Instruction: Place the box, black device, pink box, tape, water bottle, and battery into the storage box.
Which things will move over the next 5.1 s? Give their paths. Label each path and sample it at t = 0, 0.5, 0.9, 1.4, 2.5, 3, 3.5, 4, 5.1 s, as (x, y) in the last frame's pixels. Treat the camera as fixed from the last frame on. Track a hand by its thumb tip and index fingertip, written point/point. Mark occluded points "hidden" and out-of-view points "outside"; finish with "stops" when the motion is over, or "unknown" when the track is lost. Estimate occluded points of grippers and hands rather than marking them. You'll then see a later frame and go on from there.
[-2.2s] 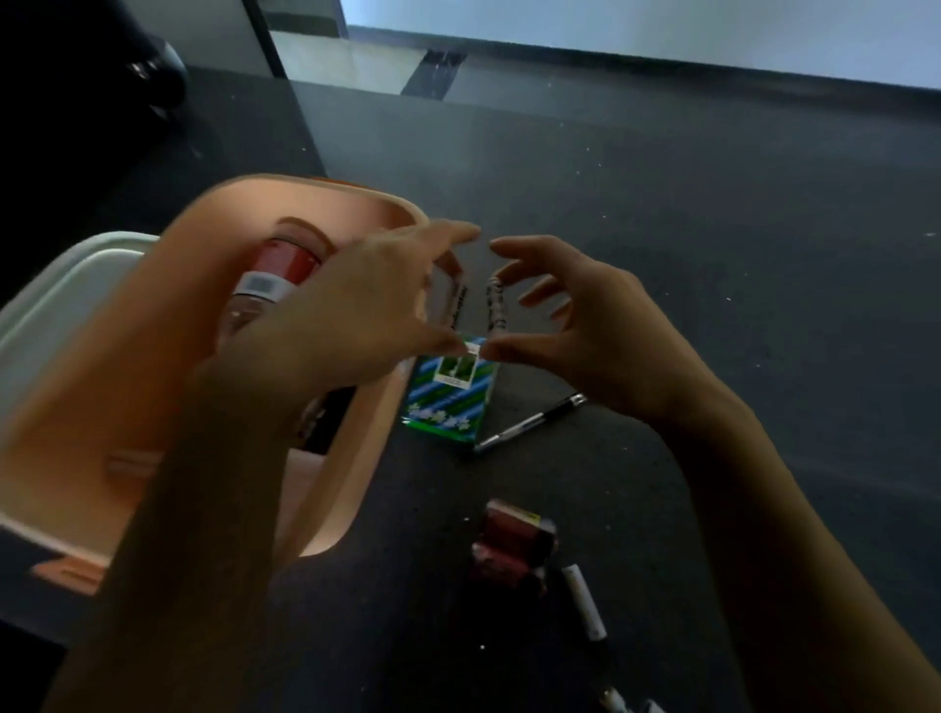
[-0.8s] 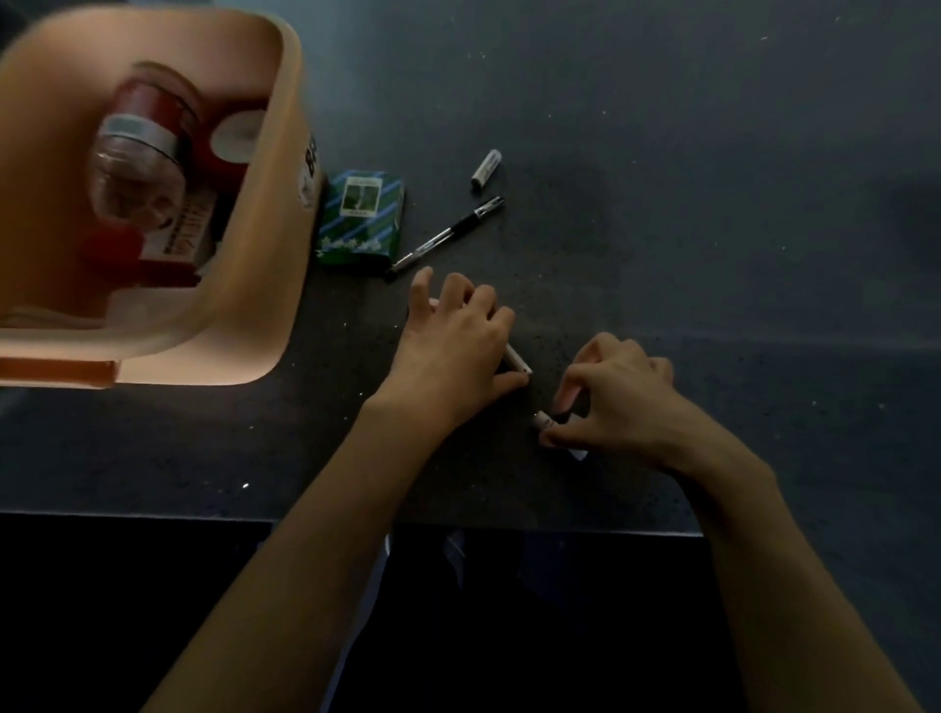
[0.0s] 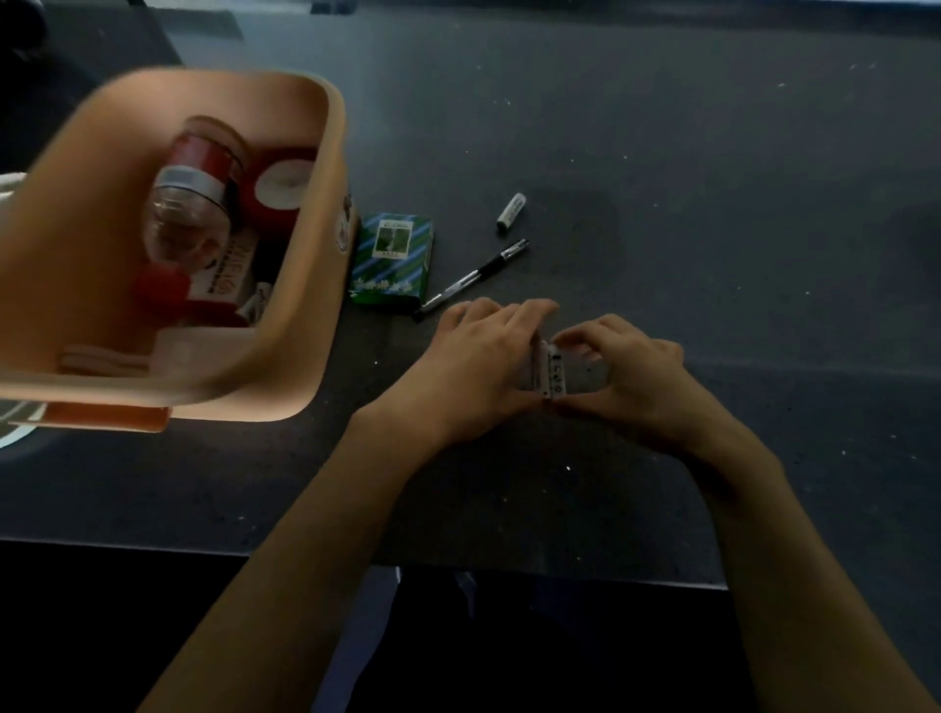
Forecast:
small white battery: (538, 365) (127, 241) hidden hidden hidden hidden hidden hidden hidden
small white battery: (556, 372) (126, 230) hidden hidden hidden hidden hidden hidden hidden
small white battery: (510, 212) (510, 212) (510, 212) (510, 212) hidden (512, 240) (517, 229) (255, 149) hidden
small white battery: (622, 480) (622, 480) (622, 480) hidden (636, 271) (586, 268) (561, 229) (283, 116) hidden
left hand: (553, 393)/(563, 286) (180, 277)/(161, 151) (303, 203)/(309, 108) (641, 275)/(661, 208) (538, 239)/(548, 192) (508, 258)/(528, 212) (521, 251)/(533, 204) (266, 172)/(270, 103) (494, 390)/(500, 314)
right hand: (540, 400)/(543, 338) (184, 289)/(191, 209) (347, 184)/(377, 137) (688, 346)/(723, 300) (614, 278)/(627, 259) (570, 298)/(578, 247) (543, 262)/(556, 211) (282, 182)/(290, 101) (505, 311)/(499, 270)

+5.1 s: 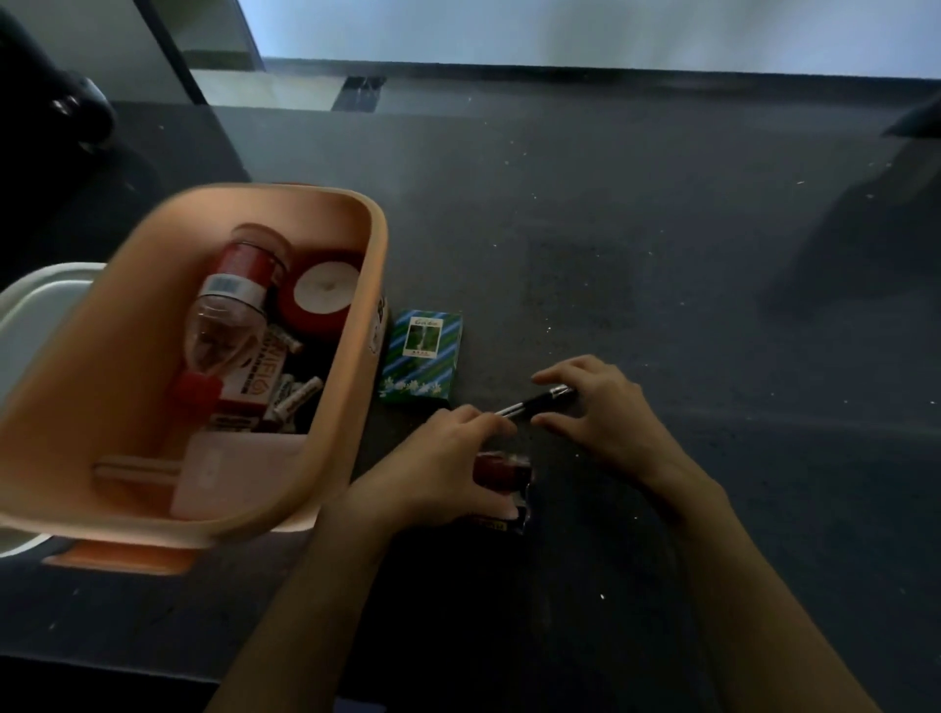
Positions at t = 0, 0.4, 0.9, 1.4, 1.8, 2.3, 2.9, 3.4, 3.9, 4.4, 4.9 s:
green and blue striped card box: (422, 354) (422, 354) (422, 354) (422, 354) hidden hidden hidden (450, 324) (482, 353) (509, 345) (271, 241)
black and clear pen: (526, 407) (514, 419) (505, 388) (324, 265) (275, 322) (340, 398) (340, 398) (340, 398) (340, 398) hidden hidden
pack of two large red batteries: (498, 490) (496, 489) (497, 441) (260, 342) (251, 375) (288, 406) stops
left hand: (522, 509)/(528, 421) (502, 532)/(518, 438) (511, 493)/(505, 393) (250, 398)/(236, 283) (215, 412)/(202, 322) (239, 358)/(241, 299) (273, 352)/(278, 316) (255, 350)/(263, 309) (288, 345)/(311, 294) (381, 338)/(379, 287) (254, 323)/(254, 275)
right hand: (532, 416)/(526, 372) (524, 429)/(517, 404) (530, 406)/(530, 394) (348, 309)/(355, 286) (228, 336)/(249, 318) (264, 325)/(285, 285) (400, 331)/(417, 323) (399, 370)/(425, 340) (443, 387)/(487, 329) (479, 393)/(550, 308) (228, 302)/(301, 175)

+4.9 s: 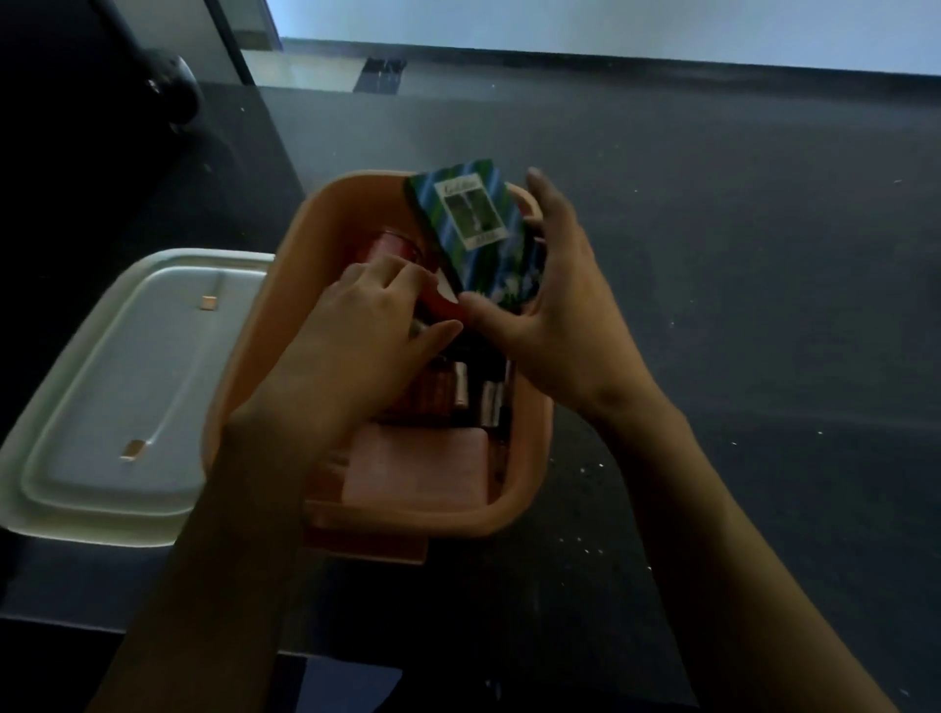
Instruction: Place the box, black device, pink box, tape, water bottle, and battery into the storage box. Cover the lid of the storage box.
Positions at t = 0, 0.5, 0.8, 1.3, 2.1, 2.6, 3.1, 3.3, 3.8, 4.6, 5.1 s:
orange storage box: (390, 360) (390, 360) (390, 360) (390, 360) (390, 360) (390, 360) (390, 360) (390, 360) (390, 360) (425, 388) (441, 394)
white lid with orange handle: (147, 390) (147, 390) (147, 390) (162, 379) (69, 359) (377, 332) (403, 341) (404, 341) (405, 342) (426, 354) (443, 366)
green and blue striped card box: (473, 235) (490, 324) (490, 324) (490, 324) (490, 324) hidden hidden hidden hidden hidden hidden
left hand: (456, 318)/(437, 268) (225, 293)/(191, 248) (183, 339)/(122, 285) (180, 324)/(92, 240) (148, 146)/(168, 51) (335, 286)/(320, 227) (375, 303)/(369, 224) (375, 303)/(370, 224) (384, 274)/(375, 230) (384, 239)/(337, 186) (361, 273)/(264, 238)
right hand: (456, 296)/(531, 170) (325, 312)/(373, 244) (317, 314)/(357, 245) (303, 309)/(340, 240) (178, 217)/(204, 103) (475, 279)/(501, 229) (435, 288)/(501, 249) (438, 290)/(503, 252) (432, 288)/(503, 248) (427, 283)/(486, 213) (482, 324)/(536, 241)

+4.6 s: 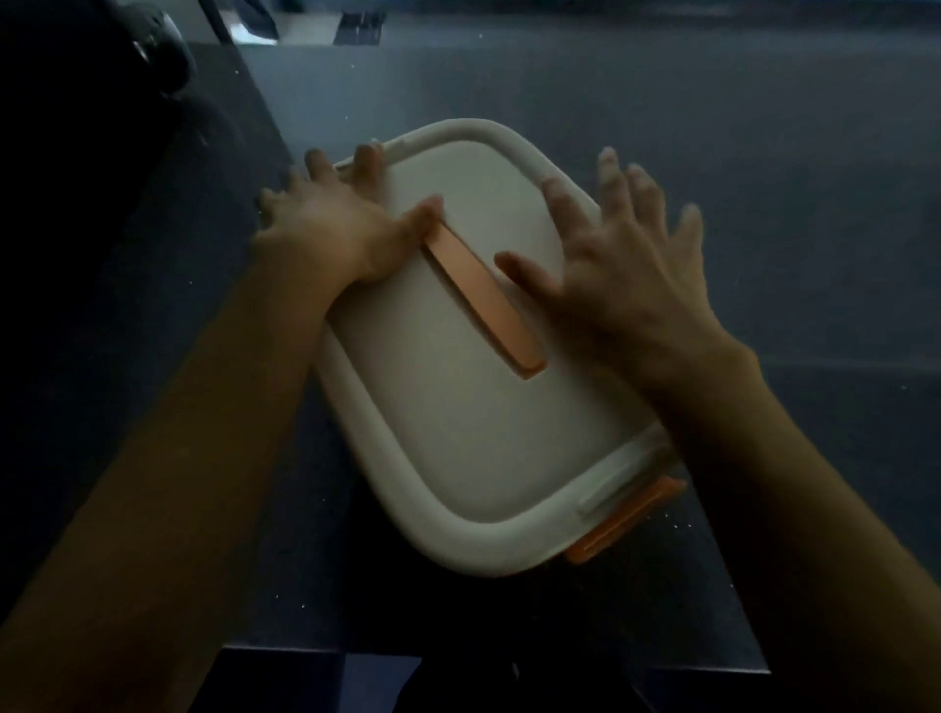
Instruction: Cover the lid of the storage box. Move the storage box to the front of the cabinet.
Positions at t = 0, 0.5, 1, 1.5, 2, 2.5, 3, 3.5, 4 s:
orange storage box: (500, 368) (522, 375) (536, 364) (538, 355) (536, 356) (536, 356) (532, 355) (531, 355) (488, 355)
white lid with orange handle: (493, 331) (517, 341) (533, 334) (537, 326) (536, 329) (536, 329) (533, 327) (532, 328) (487, 326)
left hand: (435, 204)/(372, 146) (419, 244)/(302, 211) (422, 294)/(315, 266) (413, 297)/(341, 243) (381, 284)/(290, 194) (451, 301)/(367, 194) (438, 295)/(339, 215) (427, 278)/(333, 206) (369, 276)/(263, 198)
right hand: (502, 251)/(555, 166) (571, 293)/(615, 195) (628, 265)/(679, 184) (623, 260)/(680, 187) (661, 269)/(797, 224) (610, 287)/(759, 210) (624, 281)/(732, 222) (637, 274)/(733, 215) (599, 258)/(673, 194)

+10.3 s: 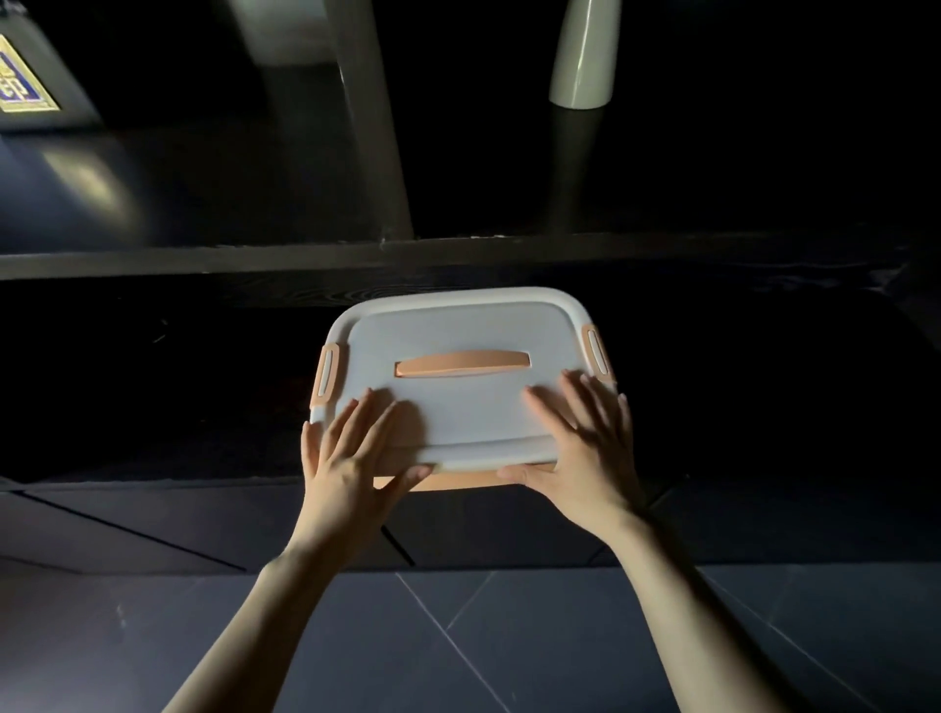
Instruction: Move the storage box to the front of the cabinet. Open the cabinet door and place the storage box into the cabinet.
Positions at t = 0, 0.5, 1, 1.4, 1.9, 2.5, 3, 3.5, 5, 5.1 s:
orange storage box: (463, 415) (460, 381) (461, 391) (461, 391) (461, 391) (461, 391) (461, 391) (461, 391) (461, 438) (457, 472)
white lid with orange handle: (463, 376) (461, 341) (458, 346) (458, 346) (458, 346) (458, 346) (458, 346) (458, 346) (455, 413) (451, 448)
dark cabinet door: (500, 529) (500, 529) (500, 529) (500, 529) (482, 533) (528, 614) (658, 702) (682, 684) stops
left hand: (430, 458)/(402, 410) (426, 417)/(400, 363) (395, 583)/(373, 513) (368, 531)/(350, 473) (333, 509)/(329, 464) (361, 573)/(357, 501) (433, 648)/(425, 562) (436, 593)/(412, 504) (395, 420)/(362, 380) (390, 463)/(356, 416)
right hand: (501, 468)/(531, 390) (494, 418)/(522, 342) (459, 576)/(463, 498) (422, 535)/(441, 476) (405, 531)/(442, 471) (428, 597)/(481, 598) outside/(644, 705) (526, 577)/(554, 502) (507, 401)/(558, 348) (506, 440)/(560, 380)

